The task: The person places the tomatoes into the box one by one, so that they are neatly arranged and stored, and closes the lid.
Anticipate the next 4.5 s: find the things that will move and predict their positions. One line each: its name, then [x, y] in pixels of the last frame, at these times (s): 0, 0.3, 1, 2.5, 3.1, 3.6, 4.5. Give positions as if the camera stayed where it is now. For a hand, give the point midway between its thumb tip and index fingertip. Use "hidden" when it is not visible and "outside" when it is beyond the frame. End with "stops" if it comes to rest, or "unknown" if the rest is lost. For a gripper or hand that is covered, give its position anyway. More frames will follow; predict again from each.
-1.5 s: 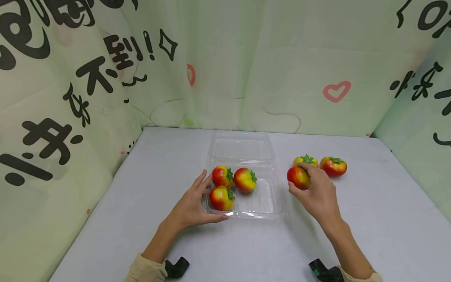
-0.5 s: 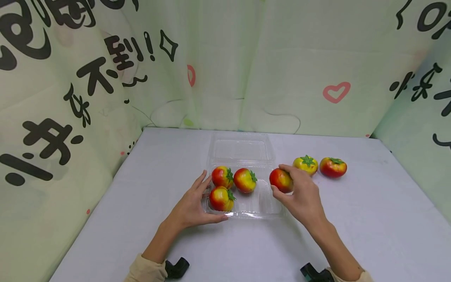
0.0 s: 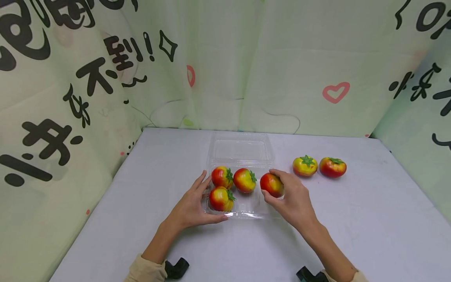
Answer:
red and yellow tomato: [272, 185] [268, 187] [261, 192] [246, 200] stops
right hand: [272, 182] [268, 184] [262, 187] [249, 196] [251, 196] [246, 198] [247, 198]

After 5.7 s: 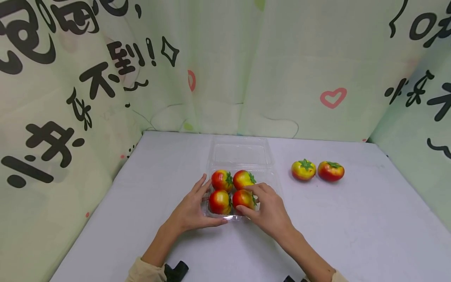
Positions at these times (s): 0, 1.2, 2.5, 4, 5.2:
right hand: [247, 198] [271, 185] [291, 172] [300, 168] [307, 171]

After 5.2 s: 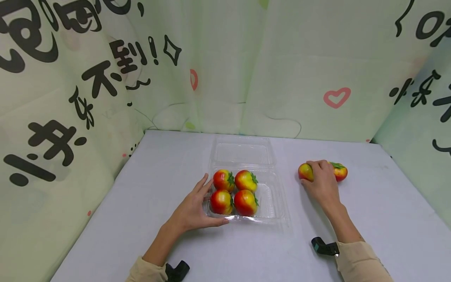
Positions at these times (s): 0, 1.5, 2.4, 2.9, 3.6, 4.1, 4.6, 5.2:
red and yellow tomato: [309, 172] [302, 174] [294, 172] [287, 172] [278, 174] [272, 175] [268, 177] [267, 180]
right hand: [309, 171] [303, 173] [295, 172] [289, 172] [279, 172] [275, 173] [271, 175] [270, 177]

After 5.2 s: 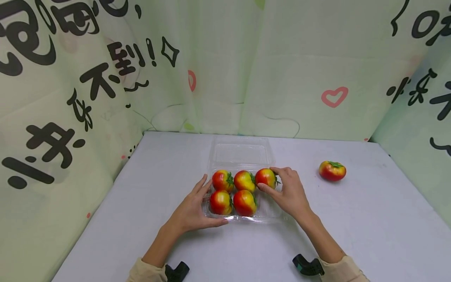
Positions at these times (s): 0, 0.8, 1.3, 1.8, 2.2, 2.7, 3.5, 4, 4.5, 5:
right hand: [269, 177] [271, 179] [279, 178] [288, 176] [297, 174] [306, 171] [317, 168] [324, 165] [327, 164] [331, 165]

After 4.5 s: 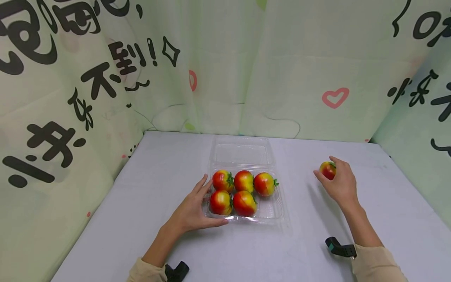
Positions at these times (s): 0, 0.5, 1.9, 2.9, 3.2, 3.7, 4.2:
red and yellow tomato: [333, 172] [333, 172] [338, 176] [328, 176] [324, 177] [319, 179] [311, 181]
right hand: [328, 165] [332, 166] [339, 173] [329, 174] [326, 175] [320, 177] [313, 179]

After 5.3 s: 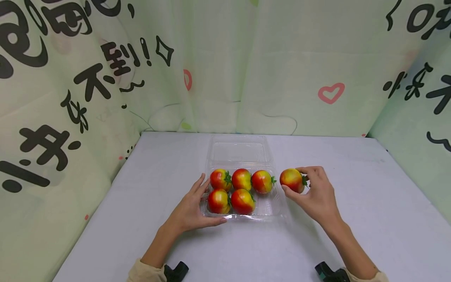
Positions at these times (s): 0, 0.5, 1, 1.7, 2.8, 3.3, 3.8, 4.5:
red and yellow tomato: [292, 181] [286, 182] [279, 184] [270, 191] [266, 200] stops
right hand: [294, 180] [288, 181] [282, 183] [274, 190] [269, 198] [268, 199] [269, 199] [273, 188]

